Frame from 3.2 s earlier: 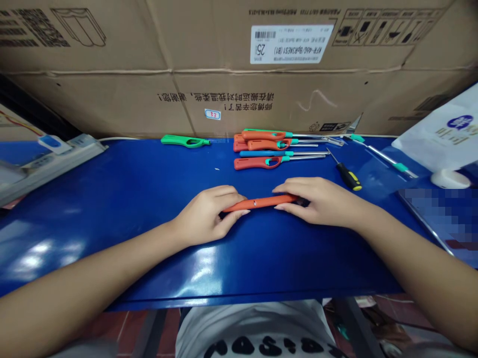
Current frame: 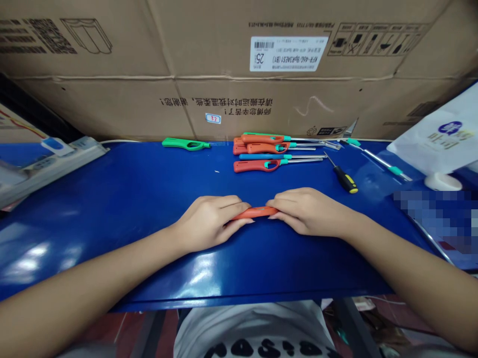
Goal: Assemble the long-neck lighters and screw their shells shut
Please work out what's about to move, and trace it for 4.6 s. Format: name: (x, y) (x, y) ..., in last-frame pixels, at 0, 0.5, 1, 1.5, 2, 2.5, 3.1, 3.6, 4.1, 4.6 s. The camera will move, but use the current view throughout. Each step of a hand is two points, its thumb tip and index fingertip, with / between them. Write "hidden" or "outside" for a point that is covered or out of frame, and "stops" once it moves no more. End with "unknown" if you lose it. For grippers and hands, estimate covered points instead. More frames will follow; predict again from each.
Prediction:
orange long-neck lighter: (263, 211) (263, 211) (269, 193) (267, 206) (265, 203) (267, 200) (262, 194) (261, 199) (261, 202) (260, 203)
left hand: (250, 222)/(254, 211) (251, 223)/(254, 212) (245, 208)/(250, 196) (248, 215)/(256, 205) (249, 212)/(252, 204) (249, 213)/(257, 201) (248, 209)/(250, 201) (252, 202)/(243, 219) (254, 209)/(247, 222) (247, 216)/(249, 208)
right hand: (273, 216)/(270, 213) (273, 218)/(268, 213) (292, 193)/(281, 190) (273, 212)/(269, 208) (273, 211)/(273, 208) (275, 208)/(270, 194) (288, 192)/(283, 189) (278, 202)/(274, 200) (284, 203)/(278, 203) (276, 204)/(272, 203)

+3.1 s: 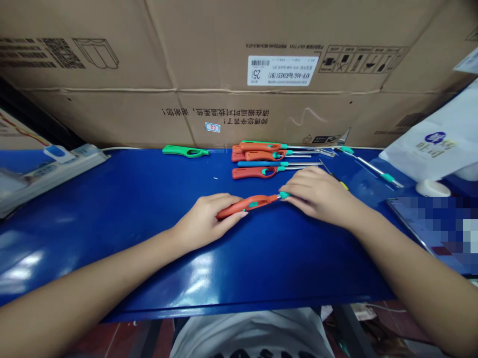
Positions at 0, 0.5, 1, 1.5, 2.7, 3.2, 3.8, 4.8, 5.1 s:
orange long-neck lighter: (260, 201) (258, 205) (258, 209) (257, 209) (264, 204) (270, 207) (271, 212) (254, 217) (260, 215)
black and yellow screwdriver: (343, 185) (343, 185) (343, 185) (343, 185) (343, 185) (343, 185) (314, 152) (237, 190) (237, 185)
left hand: (246, 216)/(248, 207) (250, 208)/(241, 225) (252, 216)/(245, 229) (245, 222)/(247, 214) (241, 214)/(243, 203) (241, 216)/(245, 202) (244, 219)/(249, 204) (249, 232)/(251, 210) (249, 230)/(250, 210)
right hand: (285, 199)/(280, 196) (276, 208)/(271, 206) (281, 209)/(276, 209) (273, 211)/(269, 210) (279, 202)/(283, 203) (293, 200)/(304, 195) (310, 157)/(311, 159) (243, 191)/(241, 192) (244, 185)/(243, 185)

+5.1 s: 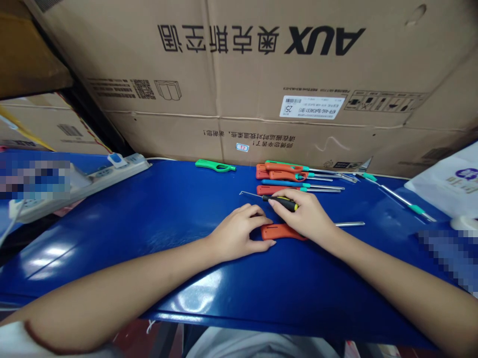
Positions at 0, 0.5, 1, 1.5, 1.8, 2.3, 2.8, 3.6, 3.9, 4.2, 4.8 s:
orange long-neck lighter: (285, 232) (298, 230) (298, 230) (298, 230) (298, 230) (298, 230) (298, 230) (298, 230) (292, 230) (296, 234) (303, 237)
black and yellow screwdriver: (278, 201) (315, 193) (322, 197) (321, 199) (319, 200) (326, 203) (327, 209) (325, 214) (334, 208) (336, 206) (338, 206)
left hand: (274, 245)/(274, 226) (270, 223)/(272, 216) (275, 225)/(274, 212) (275, 227)/(275, 228) (277, 230)/(277, 230) (278, 234)/(280, 234) (278, 239)/(280, 238) (286, 256)/(284, 254) (281, 250)/(282, 226) (272, 247)/(284, 233) (280, 241)/(280, 242)
right hand: (272, 201)/(269, 201) (309, 189)/(310, 191) (320, 182)/(317, 197) (319, 185)/(313, 196) (318, 187)/(313, 198) (322, 194)/(323, 201) (322, 202)/(324, 196) (306, 229)/(333, 192) (314, 222)/(346, 185) (316, 217)/(351, 182) (318, 215)/(355, 184)

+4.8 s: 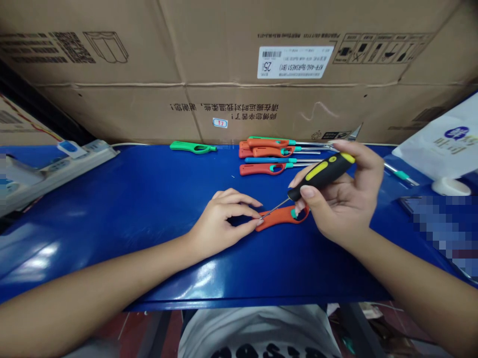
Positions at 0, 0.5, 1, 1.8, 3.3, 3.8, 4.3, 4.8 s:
orange long-neck lighter: (285, 215) (283, 215) (280, 217) (276, 219) (287, 223) (287, 222) (284, 224) (290, 224)
black and yellow screwdriver: (314, 178) (310, 180) (301, 187) (287, 203) (303, 206) (294, 199) (302, 208) (296, 199)
left hand: (262, 222)/(263, 222) (265, 231)/(268, 214) (262, 233)/(268, 214) (262, 233)/(267, 219) (266, 240)/(272, 222) stops
right hand: (297, 191)/(337, 149) (296, 194)/(325, 151) (285, 203)/(314, 161) (280, 220)/(289, 186) (303, 203)/(287, 180) (307, 203)/(287, 177) (291, 214)/(288, 179) (304, 202)/(293, 160)

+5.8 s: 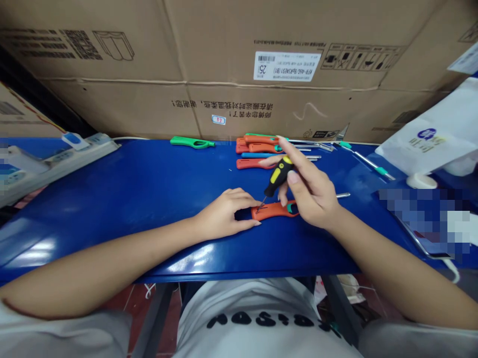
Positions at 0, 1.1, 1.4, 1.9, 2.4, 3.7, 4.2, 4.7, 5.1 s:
orange long-neck lighter: (281, 210) (280, 209) (277, 210) (274, 212) (274, 209) (281, 207) (276, 174) (266, 149) (268, 149)
black and yellow screwdriver: (277, 177) (277, 184) (272, 182) (276, 188) (277, 184) (321, 153) (354, 159) (348, 165) (340, 158)
left hand: (260, 224)/(264, 209) (261, 224)/(265, 208) (260, 224)/(264, 209) (260, 224)/(265, 209) (261, 222)/(266, 208) (259, 216)/(264, 202) (259, 177)/(261, 177) (254, 152)/(254, 150) (256, 152)/(256, 147)
right hand: (285, 181)/(275, 148) (285, 185)/(273, 162) (283, 190)/(267, 159) (270, 199)/(264, 173) (268, 196)/(269, 174) (314, 161)/(319, 152) (348, 169)/(345, 161) (344, 172)/(343, 165) (332, 167)/(338, 159)

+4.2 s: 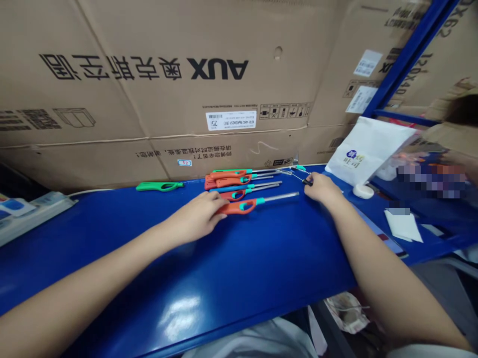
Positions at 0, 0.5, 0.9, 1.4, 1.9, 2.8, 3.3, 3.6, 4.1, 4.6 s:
orange long-neck lighter: (243, 206) (233, 183) stops
black and yellow screwdriver: (308, 181) (305, 186) (297, 182) (311, 193) stops
green lighter shell half: (159, 186) (159, 186) (159, 186) (167, 187) (150, 206) (227, 249) (229, 238) (228, 237) (229, 238) (229, 218)
left hand: (225, 214)/(229, 212) (221, 189)/(222, 186) (223, 189)/(223, 183) (167, 193)/(169, 186) (151, 214)/(155, 207) (228, 257)/(232, 241) (220, 249)/(224, 236) (221, 249)/(225, 236) (221, 249)/(226, 234) (219, 247)/(215, 208)
right hand: (307, 190)/(303, 183) (305, 193)/(304, 186) (294, 190)/(298, 182) (267, 196)/(264, 191) (259, 210)/(252, 206) (241, 262)/(241, 251) (243, 249)/(241, 235) (242, 248)/(241, 232) (243, 248)/(243, 234) (243, 215)/(250, 223)

